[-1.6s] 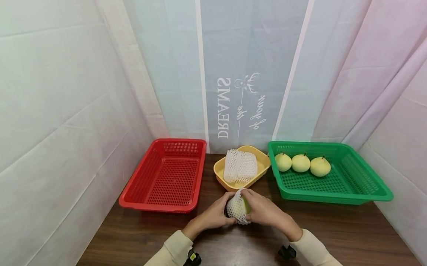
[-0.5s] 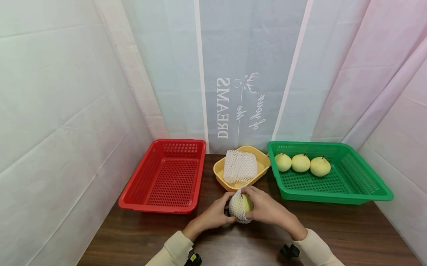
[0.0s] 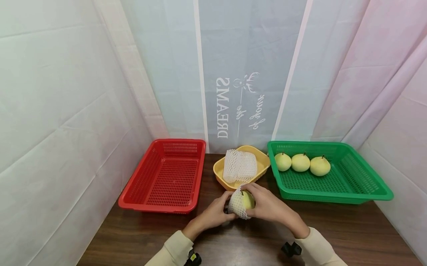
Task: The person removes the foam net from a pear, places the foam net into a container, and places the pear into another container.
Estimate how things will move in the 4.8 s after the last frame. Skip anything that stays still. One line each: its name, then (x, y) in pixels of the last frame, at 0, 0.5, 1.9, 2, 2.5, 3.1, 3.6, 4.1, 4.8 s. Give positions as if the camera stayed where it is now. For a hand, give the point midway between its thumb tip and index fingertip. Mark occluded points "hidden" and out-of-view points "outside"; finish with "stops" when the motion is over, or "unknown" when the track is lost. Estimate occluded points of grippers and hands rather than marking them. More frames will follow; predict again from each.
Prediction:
yellow pear: (244, 202) (245, 200) (247, 194) (248, 193) (248, 189) (252, 184) (255, 179) (259, 175) (266, 170)
white foam net: (238, 205) (238, 204) (239, 201) (239, 201) (239, 200) (240, 199) (240, 197) (239, 192) (237, 186)
left hand: (241, 207) (241, 207) (239, 206) (239, 205) (239, 203) (240, 200) (238, 198) (236, 194) (233, 190)
right hand: (247, 203) (247, 201) (248, 196) (248, 195) (249, 191) (253, 184) (257, 179) (262, 173) (269, 168)

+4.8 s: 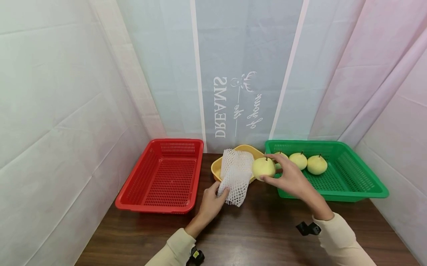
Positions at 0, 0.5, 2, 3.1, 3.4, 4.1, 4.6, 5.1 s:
yellow pear: (264, 169) (268, 167) (282, 164) (287, 169) (288, 173) (286, 176) stops
white foam net: (235, 185) (237, 181) (243, 164) (245, 158) (244, 158) (242, 162) stops
left hand: (231, 190) (235, 186) (241, 171) (243, 164) (242, 162) (239, 164) (237, 165) (238, 168)
right hand: (266, 167) (272, 165) (287, 162) (292, 167) (292, 170) (291, 175) stops

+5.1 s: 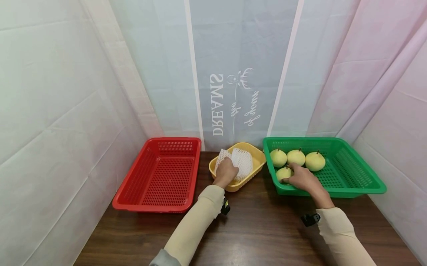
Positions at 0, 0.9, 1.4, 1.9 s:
left hand: (236, 166) (236, 161) (237, 158) (238, 162)
right hand: (289, 175) (289, 176) (289, 170) (290, 166)

